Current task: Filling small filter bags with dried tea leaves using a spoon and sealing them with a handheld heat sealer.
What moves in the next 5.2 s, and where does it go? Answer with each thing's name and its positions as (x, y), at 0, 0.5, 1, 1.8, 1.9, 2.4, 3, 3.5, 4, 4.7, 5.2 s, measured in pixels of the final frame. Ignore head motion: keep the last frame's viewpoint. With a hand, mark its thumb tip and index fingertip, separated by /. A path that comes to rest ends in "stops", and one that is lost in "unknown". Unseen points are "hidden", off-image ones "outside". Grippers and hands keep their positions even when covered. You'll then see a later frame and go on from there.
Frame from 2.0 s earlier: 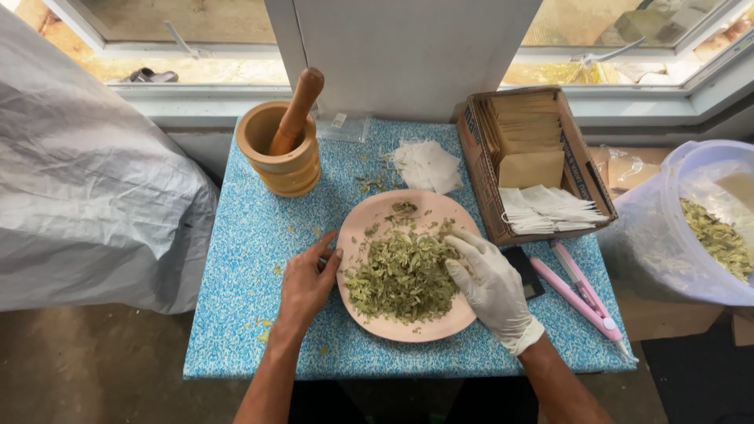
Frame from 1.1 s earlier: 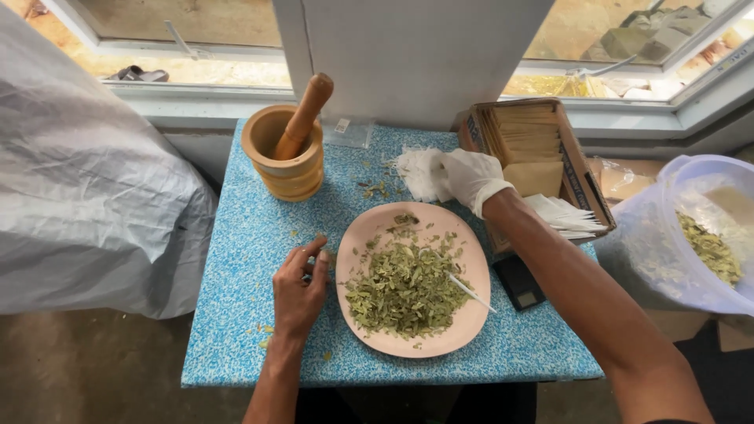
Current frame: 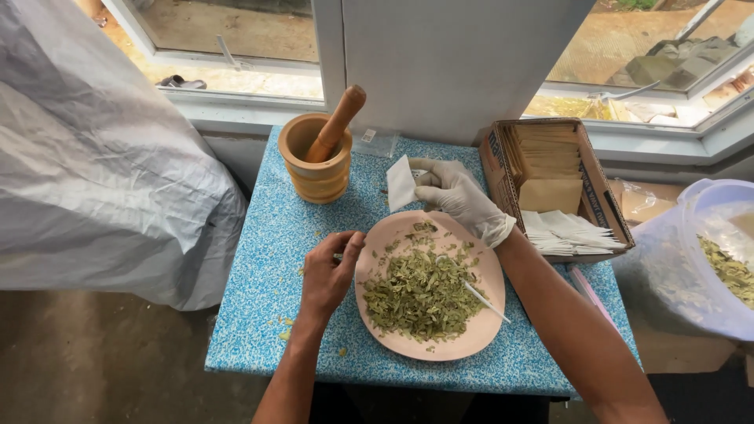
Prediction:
small white filter bag: (401, 183) (407, 226) (413, 262) (421, 260) (420, 256) (378, 246) (375, 255) (368, 256) (365, 255) (371, 258) (377, 262)
white plastic spoon: (478, 296) (478, 296) (478, 296) (478, 296) (478, 296) (478, 296) (478, 296) (463, 290) (458, 282) (469, 268) (477, 259)
left hand: (358, 235)/(361, 235) (399, 224)/(398, 222) (419, 267)/(409, 262) (436, 280)/(438, 231) (434, 272)/(434, 228) (391, 263)/(381, 219) (387, 272)/(380, 233) (379, 273)/(372, 233) (375, 272)/(369, 234) (380, 273)/(372, 237) (387, 271)/(382, 234)
right hand: (411, 195)/(401, 162) (425, 239)/(416, 206) (438, 263)/(422, 241) (435, 256)/(425, 257) (435, 254)/(425, 255) (507, 267)/(506, 265) (497, 301)/(502, 282) (464, 302)/(475, 289) (465, 291)/(464, 281) (484, 278)/(480, 270) (504, 256)/(500, 264)

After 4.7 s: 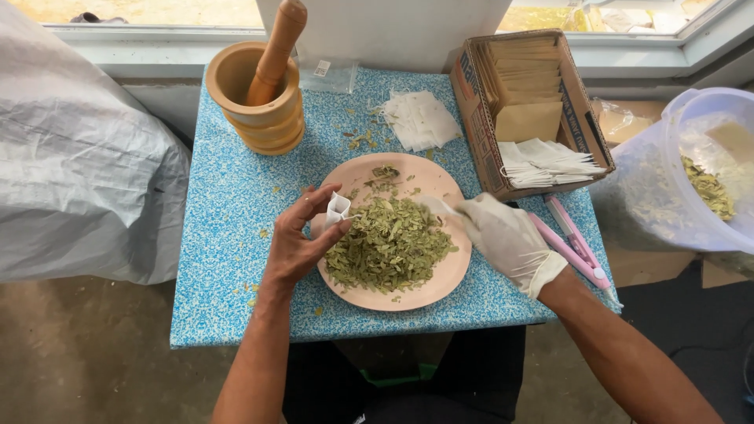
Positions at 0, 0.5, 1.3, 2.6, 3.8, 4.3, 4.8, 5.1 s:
small white filter bag: (337, 211) (344, 215) (348, 219) (346, 221) (343, 220) (350, 226) (344, 224) (343, 222)
white plastic spoon: (445, 210) (454, 200) (445, 220) (428, 214) (444, 235) (436, 215) (420, 193) (464, 247)
left hand: (350, 227)/(336, 187) (356, 224)/(346, 183) (362, 230)/(354, 190) (362, 234)/(352, 189) (363, 232)/(350, 187) (368, 242)/(359, 194) (365, 237)/(353, 190) (360, 236)/(349, 193)
right hand: (462, 219)/(457, 210) (482, 194)/(478, 203) (469, 213)/(460, 218) (455, 206)/(437, 205) (467, 221)/(453, 228) (468, 205)/(449, 207) (451, 188)/(438, 186) (487, 236)/(481, 237)

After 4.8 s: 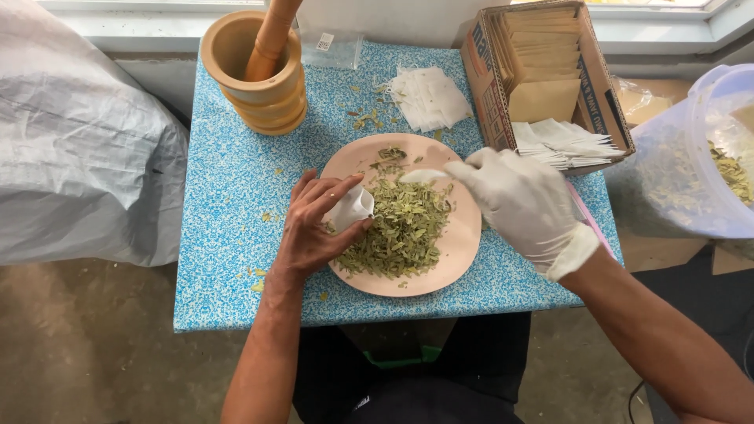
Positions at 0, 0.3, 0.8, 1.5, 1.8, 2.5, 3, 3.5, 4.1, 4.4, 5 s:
white plastic spoon: (434, 175) (476, 232) (438, 234) (450, 206) (450, 205) (412, 196) (396, 197) (394, 189) (478, 230) (451, 227) (460, 215)
left hand: (374, 221)/(361, 172) (369, 220)/(357, 175) (372, 218)/(358, 170) (375, 225)/(364, 173) (377, 227)/(366, 174) (378, 234)/(371, 179) (377, 229)/(372, 176) (375, 226)/(367, 175) (369, 215)/(352, 164) (371, 215)/(350, 162) (374, 220)/(357, 169)
right hand: (466, 171)/(451, 168) (501, 221)/(493, 222) (451, 225)/(436, 223) (476, 200)/(459, 196) (477, 200)/(462, 195) (439, 180)/(426, 185) (425, 178)/(424, 193) (444, 170)/(435, 192) (499, 223)/(497, 224) (470, 226)/(460, 223) (487, 212)/(471, 205)

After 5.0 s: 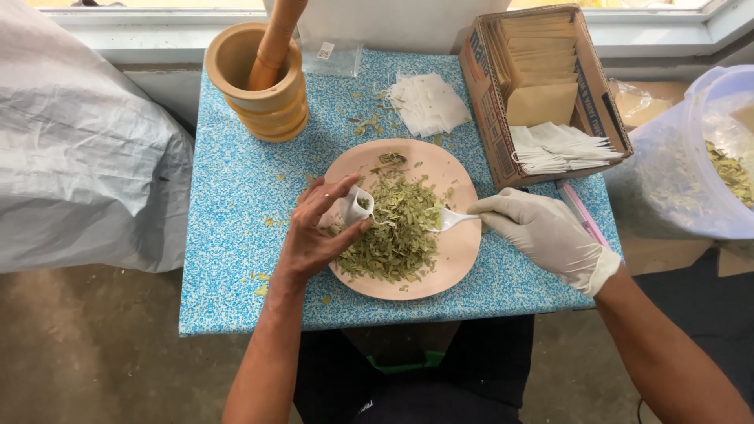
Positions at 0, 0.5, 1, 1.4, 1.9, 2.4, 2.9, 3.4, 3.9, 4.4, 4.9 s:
white plastic spoon: (457, 218) (418, 198) (395, 196) (452, 227) (437, 244) (431, 245) stops
left hand: (373, 224)/(356, 174) (377, 232)/(365, 179) (374, 229)/(365, 178) (372, 220)/(357, 173) (371, 219)/(349, 167) (371, 219)/(348, 166) (371, 220)/(346, 165) (371, 222)/(353, 180) (368, 220)/(348, 178) (368, 219)/(343, 165) (365, 218)/(341, 165)
right hand: (485, 215)/(469, 208) (446, 188)/(430, 189) (434, 176)/(431, 195) (485, 223)/(472, 222) (454, 235)/(457, 230) (452, 210)/(452, 204) (453, 199)/(462, 191) (389, 141)/(396, 134) (403, 138)/(399, 129) (456, 250)/(466, 239) (361, 227)/(375, 206)

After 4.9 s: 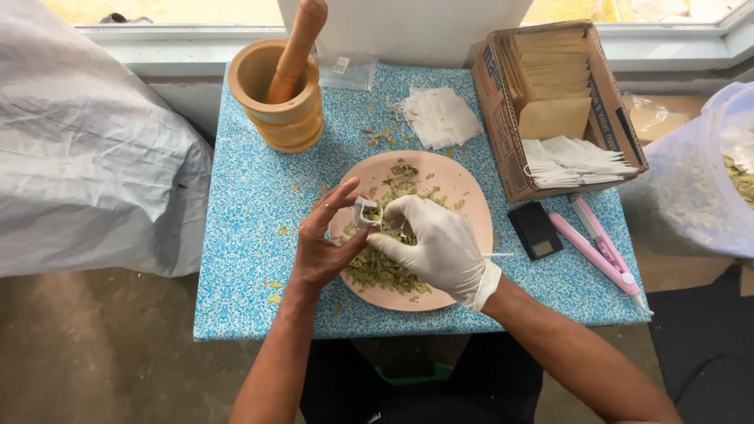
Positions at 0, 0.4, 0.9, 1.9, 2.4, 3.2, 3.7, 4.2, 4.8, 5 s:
small white filter bag: (368, 213) (380, 214) (380, 211) (382, 217) (380, 213) (349, 193) stops
left hand: (377, 228)/(354, 177) (375, 222)/(375, 199) (368, 216)/(375, 200) (367, 216)/(376, 202) (366, 214)/(373, 205) (332, 195)/(338, 192) stops
right hand: (373, 237)/(387, 217) (404, 212)/(401, 201) (400, 205)/(393, 197) (378, 196)/(373, 193) (400, 198)/(384, 179) (475, 279)/(466, 275) (532, 211)/(542, 174) (524, 176)/(525, 165) (554, 246)/(573, 215) (533, 265)/(561, 223)

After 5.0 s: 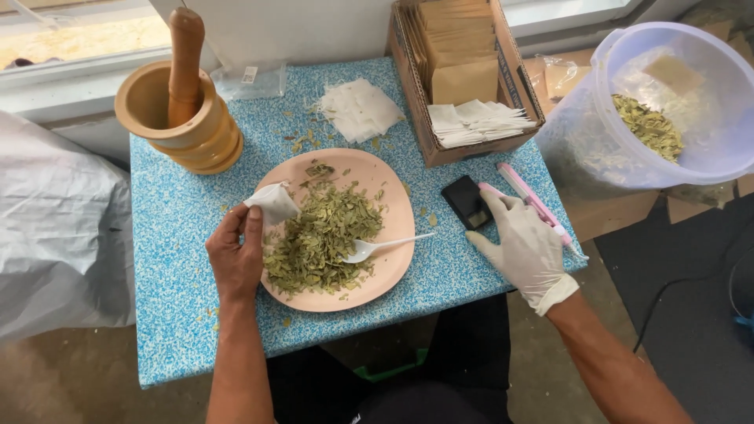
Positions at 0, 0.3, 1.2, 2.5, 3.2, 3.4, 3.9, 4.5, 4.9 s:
small white filter bag: (273, 204) (273, 202) (273, 201) (341, 245) (444, 182) (449, 189) stops
black pocket digital scale: (468, 201) (455, 190) (447, 195) stops
left hand: (253, 208)/(260, 203) (253, 208)/(259, 203) (253, 209)/(260, 202) (329, 238)/(333, 239) (252, 207)/(254, 193) (254, 206)/(257, 194) (238, 200)/(253, 193) (233, 200)/(250, 182) (239, 203)/(251, 188)
right hand: (464, 235)/(482, 190) (443, 218)/(467, 177) (454, 222)/(470, 197) (344, 272)/(343, 212) (460, 167)/(471, 170) (481, 168)/(498, 149) (523, 195)/(504, 193) (386, 147)/(378, 141) (375, 123)/(371, 117)

